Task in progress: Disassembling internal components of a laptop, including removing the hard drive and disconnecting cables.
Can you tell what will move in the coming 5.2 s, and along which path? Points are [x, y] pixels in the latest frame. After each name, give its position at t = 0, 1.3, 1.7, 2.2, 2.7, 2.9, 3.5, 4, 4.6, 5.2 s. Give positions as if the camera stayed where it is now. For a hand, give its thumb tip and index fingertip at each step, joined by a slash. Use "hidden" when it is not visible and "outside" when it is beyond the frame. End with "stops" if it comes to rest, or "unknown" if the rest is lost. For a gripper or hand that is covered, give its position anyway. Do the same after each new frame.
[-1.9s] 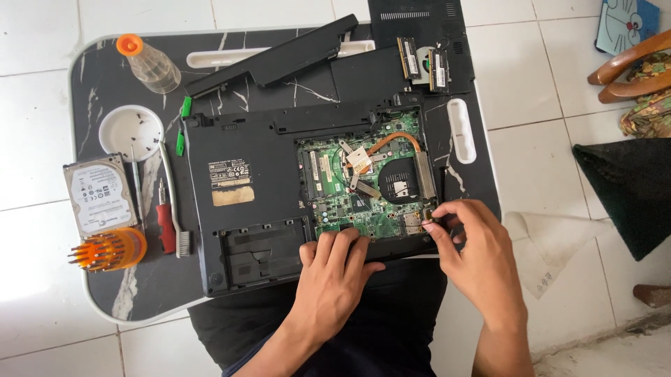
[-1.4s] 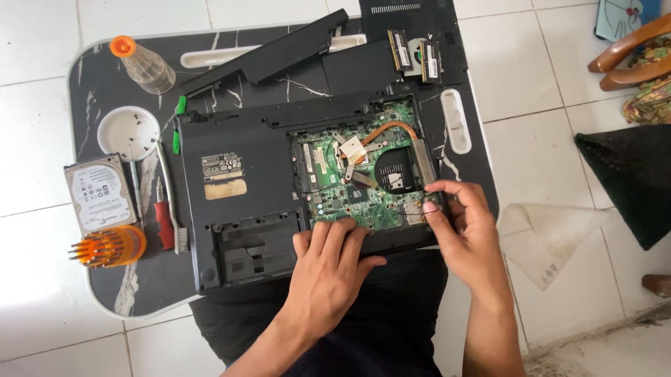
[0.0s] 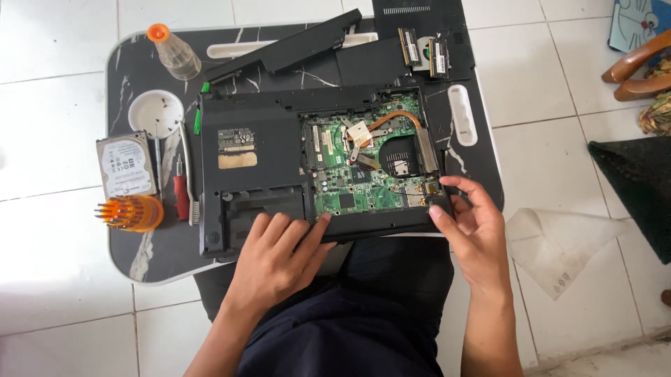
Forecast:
right hand: [433, 210]/[442, 180] [376, 239]/[370, 237] [405, 247]/[395, 239] [429, 160]/[439, 149] [429, 160]/[441, 148] [429, 161]/[441, 150] [385, 121]/[373, 116] [361, 117]/[376, 125] [369, 119]/[358, 117] [447, 175]/[450, 175]

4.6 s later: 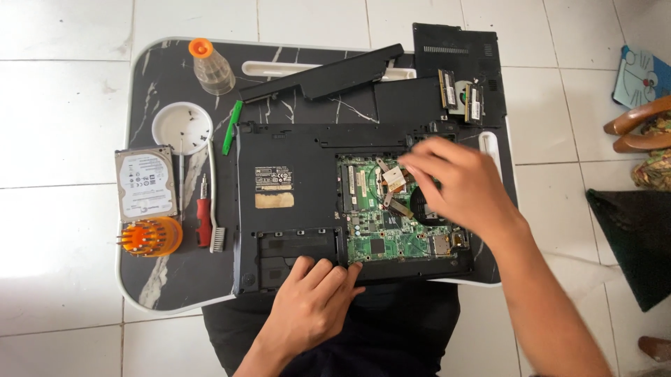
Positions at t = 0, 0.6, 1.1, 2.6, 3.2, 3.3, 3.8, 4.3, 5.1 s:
thin metal precision screwdriver: hidden [471, 206] [463, 186] [405, 191] [408, 180] [407, 181] [409, 181] [412, 181] [409, 187]
left hand: [362, 282]/[357, 264] [359, 277]/[361, 261] [385, 247]/[388, 217] [400, 273]/[388, 229] [382, 222]/[364, 202] [387, 215]/[354, 184] [394, 211]/[344, 168] stops
right hand: [411, 167]/[401, 163] [474, 224]/[475, 223] [453, 192]/[465, 180] [416, 183]/[400, 190] [405, 181]/[408, 173] [404, 181]/[407, 174] [405, 182]/[410, 174] [403, 183]/[407, 172] [420, 178]/[408, 175]

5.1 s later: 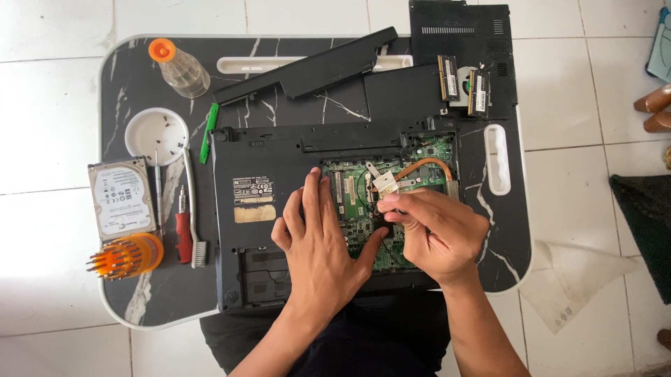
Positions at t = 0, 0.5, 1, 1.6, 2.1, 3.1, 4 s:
thin metal precision screwdriver: [392, 210] [395, 216] [395, 215] [397, 219] [394, 218] [432, 206] [464, 176]
left hand: [383, 227]/[325, 182] [382, 228]/[342, 186] [383, 218]/[375, 210] [378, 217]/[378, 212] [377, 216]/[379, 212] [376, 214]/[377, 215] [180, 132]/[181, 130]
right hand: [407, 197]/[390, 197] [400, 208]/[384, 210] [398, 203]/[383, 212] [393, 207]/[380, 217] [393, 213]/[378, 221] [427, 197]/[429, 189] [464, 171]/[464, 168]

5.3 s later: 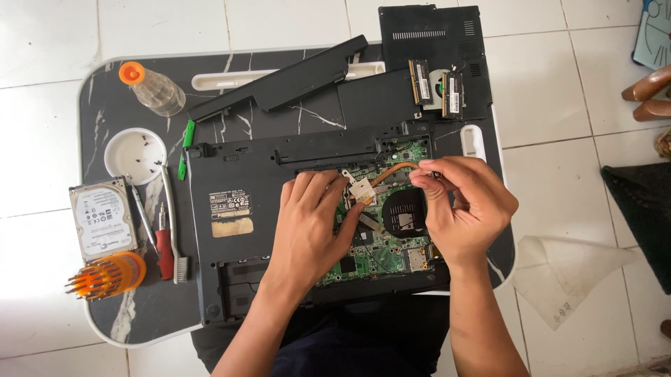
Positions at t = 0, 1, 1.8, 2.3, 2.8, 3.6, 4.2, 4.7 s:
thin metal precision screwdriver: [421, 176] [400, 188] [398, 187] [398, 182] [400, 188] [400, 187] [404, 188] [426, 184]
left hand: [361, 204]/[348, 182] [382, 203]/[379, 185] [388, 195]/[383, 190] [386, 191]/[385, 185] [386, 192]/[386, 185] [389, 191]/[387, 187] [392, 189]/[392, 188] [380, 189]/[380, 188]
right hand: [417, 164]/[422, 161] [396, 178]/[394, 176] [397, 176]/[384, 182] [404, 174]/[394, 174] [402, 181]/[391, 181] [398, 180]/[393, 175] [407, 181]/[399, 180] [438, 178]/[446, 164]

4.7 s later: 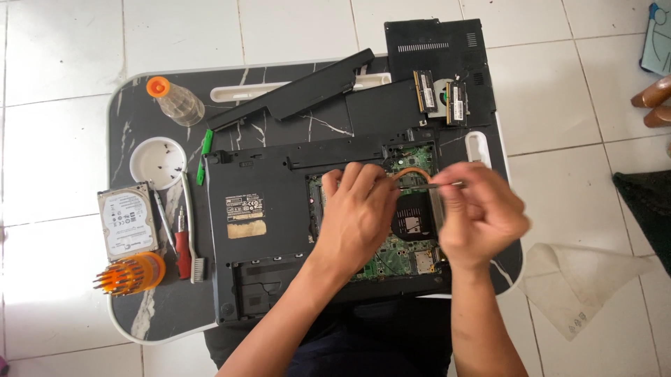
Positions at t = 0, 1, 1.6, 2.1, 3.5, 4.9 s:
thin metal precision screwdriver: [432, 186] [388, 174] [373, 174] [348, 163] [351, 171] [356, 184]
left hand: [389, 193]/[389, 192] [160, 175]/[170, 166] [315, 188]/[312, 172] [344, 195]/[343, 179] [353, 188]/[351, 179] [351, 177]/[353, 180]
right hand: [443, 181]/[450, 167] [381, 171]/[392, 164] [362, 169]/[381, 168] [348, 155]/[333, 156] [355, 160]/[336, 167] [354, 166]/[347, 182]

